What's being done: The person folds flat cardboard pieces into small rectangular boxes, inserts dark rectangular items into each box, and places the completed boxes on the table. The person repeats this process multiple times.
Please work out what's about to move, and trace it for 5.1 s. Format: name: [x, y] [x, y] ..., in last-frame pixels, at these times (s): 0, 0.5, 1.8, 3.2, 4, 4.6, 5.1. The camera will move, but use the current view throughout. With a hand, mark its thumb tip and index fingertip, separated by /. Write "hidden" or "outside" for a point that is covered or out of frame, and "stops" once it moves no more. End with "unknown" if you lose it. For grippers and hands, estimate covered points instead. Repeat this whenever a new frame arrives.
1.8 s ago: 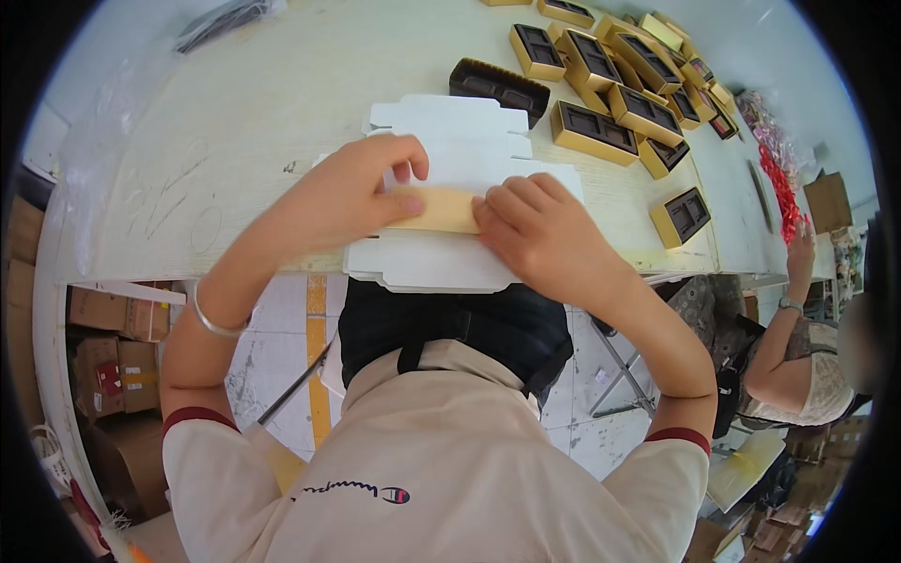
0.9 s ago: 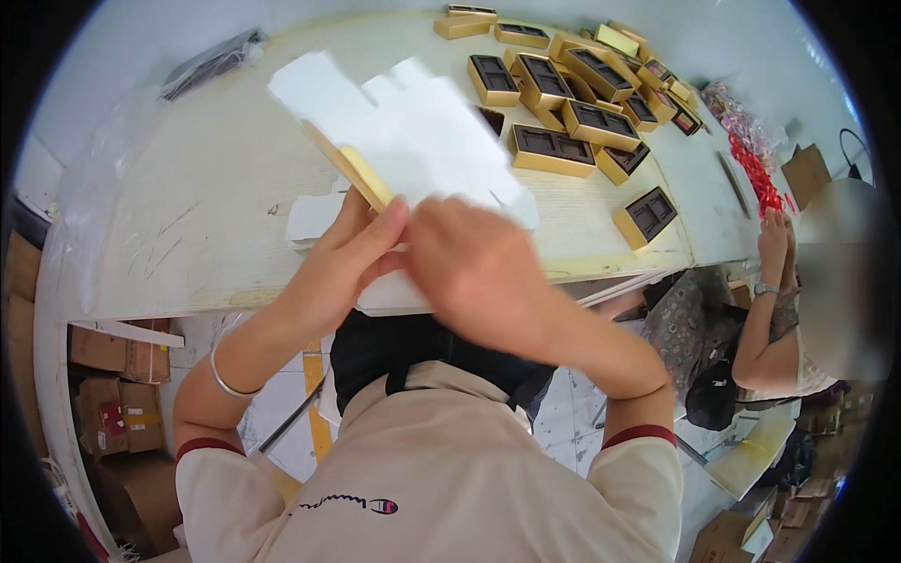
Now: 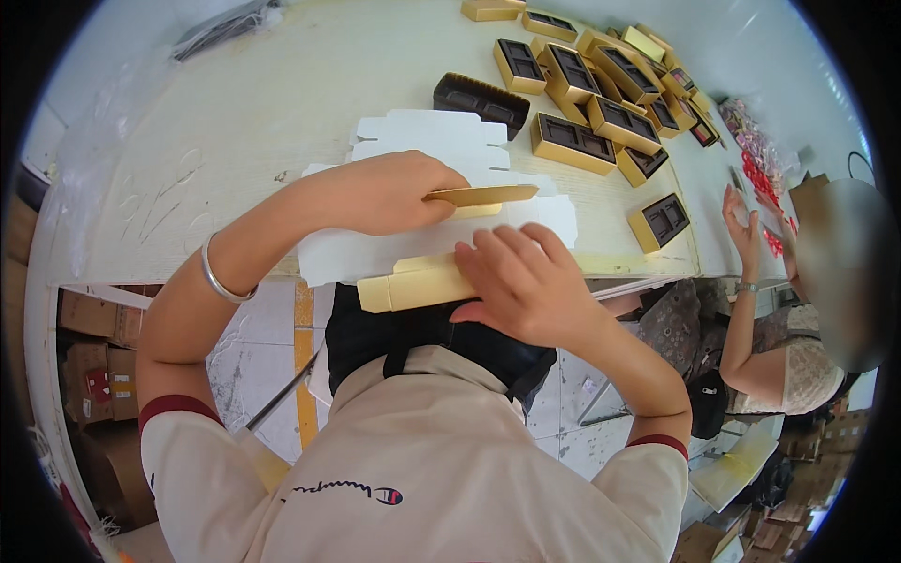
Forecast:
gold and white cardboard box: [443, 242] [440, 231] [436, 216] [448, 201] stops
left hand: [438, 208]/[450, 205] [436, 221]/[452, 198] [445, 279]/[439, 259] [441, 263]/[440, 257] stops
right hand: [470, 296]/[471, 259] [445, 245]/[451, 241] [461, 266]/[467, 254] [650, 245]/[660, 117] [615, 280]/[642, 135] [633, 272]/[619, 165] [597, 293]/[616, 159]

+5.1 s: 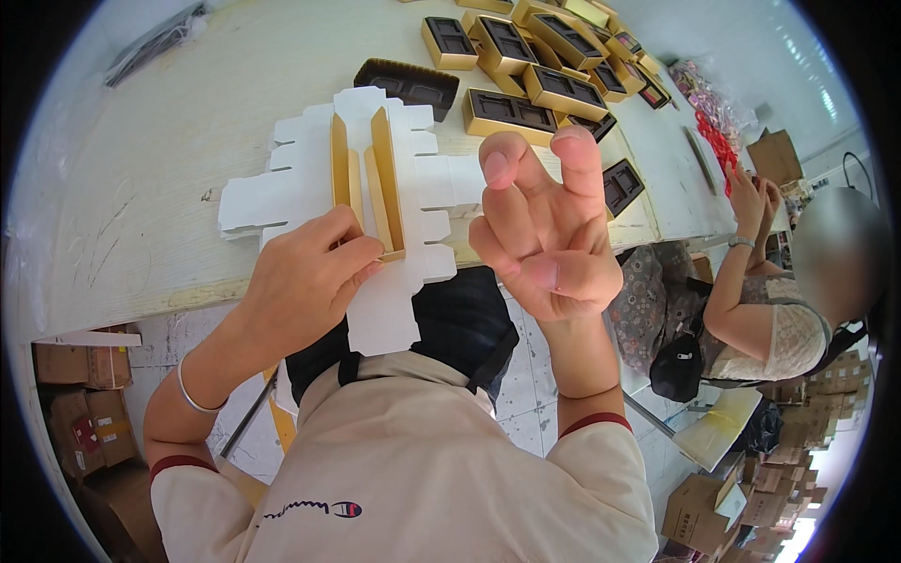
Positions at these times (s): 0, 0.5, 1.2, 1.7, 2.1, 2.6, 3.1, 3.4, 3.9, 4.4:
left hand: [370, 264]/[370, 259] [368, 268]/[369, 258] [364, 277]/[342, 265] [371, 251]/[376, 220] [369, 258]/[371, 244] [366, 261]/[364, 251] [367, 262]/[364, 250] [366, 262]/[364, 249] [370, 262]/[365, 252] [365, 265]/[366, 238]
right hand: [537, 284]/[540, 129] [450, 250]/[408, 213] [430, 255]/[409, 215] [405, 260]/[394, 236] [539, 264]/[546, 161] [555, 286]/[560, 172] [564, 267]/[547, 201] [552, 274]/[562, 276] [415, 351]/[406, 286] [389, 242]/[391, 215]

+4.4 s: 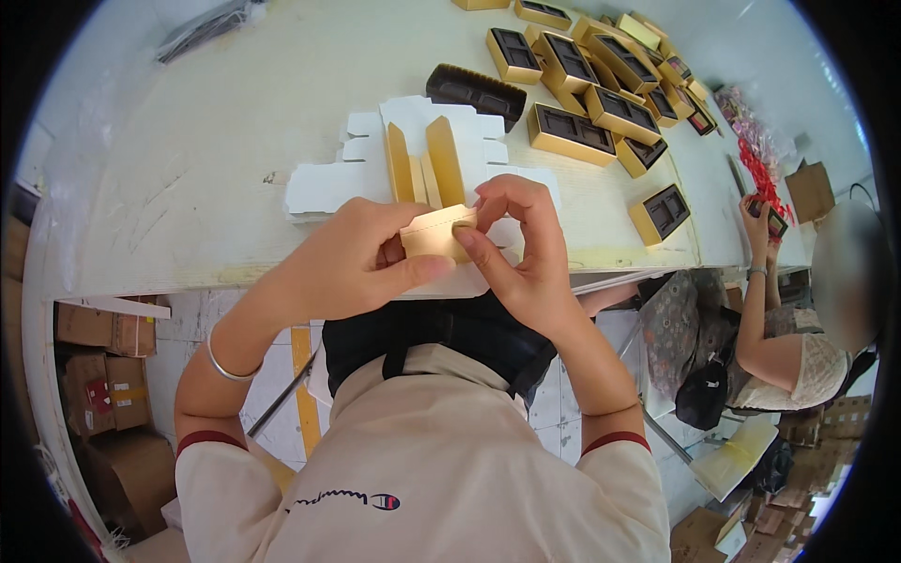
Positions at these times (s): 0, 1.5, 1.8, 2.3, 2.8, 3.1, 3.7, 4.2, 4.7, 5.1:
gold and white cardboard box: [429, 190] [428, 191] [434, 196] [426, 202] [424, 206] [428, 200] [423, 203] [424, 220] [431, 202] [431, 199]
dark brown plastic tray insert: [476, 91] [476, 91] [476, 91] [476, 91] [476, 91] [476, 91] [476, 91] [476, 91] [481, 92] [489, 73]
left hand: [437, 261]/[437, 235] [426, 270]/[429, 239] [408, 278]/[403, 245] [426, 284]/[430, 255] [430, 276]/[432, 274] [436, 276]/[434, 263] [432, 275]/[418, 265] [363, 186]/[413, 144] [385, 214]/[401, 145] [385, 244]/[394, 164]
right hand: [459, 241]/[467, 216] [493, 270]/[482, 238] [487, 260]/[473, 237] [455, 275]/[466, 260] [501, 304]/[470, 261] [463, 291]/[463, 247] [458, 279]/[455, 269] [477, 285]/[481, 268] [520, 119]/[522, 117] [508, 110]/[518, 97]

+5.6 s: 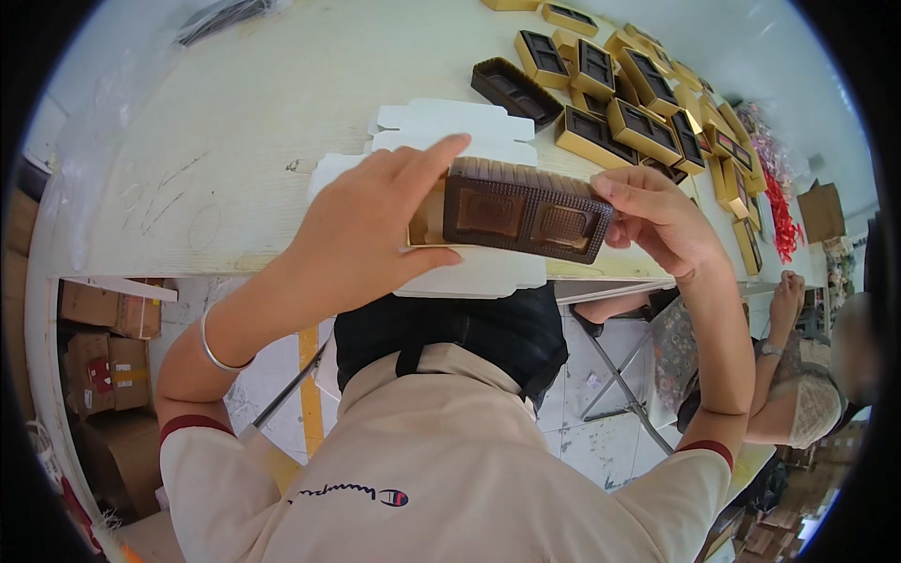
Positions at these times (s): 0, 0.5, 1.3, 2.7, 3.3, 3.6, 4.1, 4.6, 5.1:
gold and white cardboard box: [472, 220] [473, 222] [478, 218] [626, 57] [662, 89] stops
gold and white cardboard box: [453, 190] [453, 190] [453, 190] [453, 190] [452, 199] [454, 185] [449, 184] [460, 170] [465, 191]
dark brown plastic tray insert: [527, 211] [509, 207] [484, 208] [630, 50] [667, 83] stops
left hand: [444, 254]/[460, 145] [440, 251]/[466, 149] [482, 271]/[477, 152] [423, 294]/[432, 216] [403, 297]/[415, 234] [392, 255]/[399, 232] [417, 237]/[421, 215] [435, 176]/[440, 153] [425, 158]/[447, 115]
right hand: [595, 176]/[591, 199] [570, 270]/[556, 205] [537, 249]/[524, 222] [629, 89]/[647, 42] [511, 292]/[516, 241] [517, 251]/[518, 226] [494, 242]/[500, 228] [489, 181]/[491, 185] [520, 304]/[526, 239]

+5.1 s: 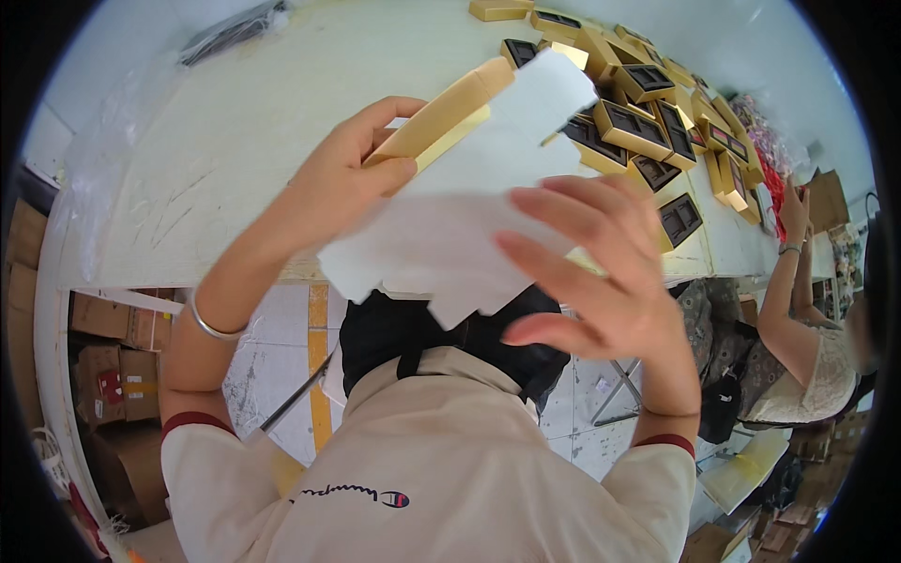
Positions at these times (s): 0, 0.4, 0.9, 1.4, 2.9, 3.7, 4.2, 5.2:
gold and white cardboard box: [458, 197] [460, 237] [458, 219] [450, 205] [464, 225] [449, 224] [447, 208] [452, 245]
left hand: [415, 167]/[435, 126] [451, 207]/[474, 167] [436, 280]/[462, 245] [429, 184]/[442, 151] [440, 303]/[427, 283] [457, 292]/[435, 289] [447, 243]/[448, 239] [397, 255]/[426, 214]
right hand: [505, 298]/[504, 235] [509, 267]/[518, 249] [512, 256]/[520, 230] [514, 224]/[511, 226] [484, 298]/[492, 283] [480, 354]/[474, 321] [464, 278]/[469, 248] [532, 247]/[503, 216]

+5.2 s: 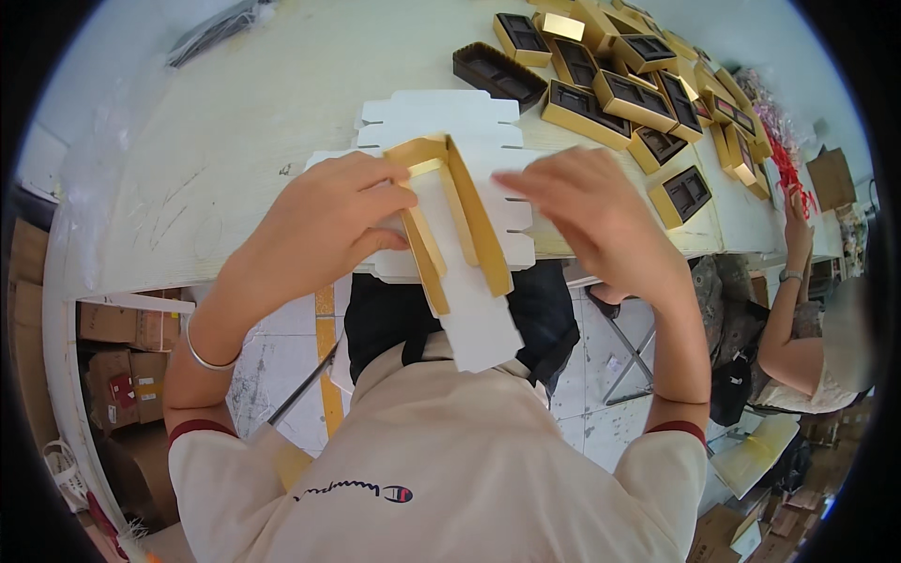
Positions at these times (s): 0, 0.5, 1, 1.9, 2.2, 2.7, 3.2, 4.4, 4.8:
gold and white cardboard box: [450, 225] [444, 219] [423, 194] [440, 196] [435, 198] [441, 193] [440, 193] [418, 185] [459, 191]
left hand: [393, 238]/[420, 193] [409, 301]/[410, 267] [416, 271]/[425, 218] [426, 273]/[433, 255] [444, 277]/[441, 265] [449, 263]/[448, 247] [452, 278]/[436, 248] [385, 249]/[357, 166] [410, 251]/[407, 146]
right hand: [533, 224]/[500, 191] [478, 309]/[484, 264] [428, 252]/[452, 247] [472, 262]/[469, 252] [478, 273]/[461, 250] [459, 270]/[470, 230] [473, 268]/[470, 248] [495, 148]/[521, 158] [511, 92]/[519, 91]

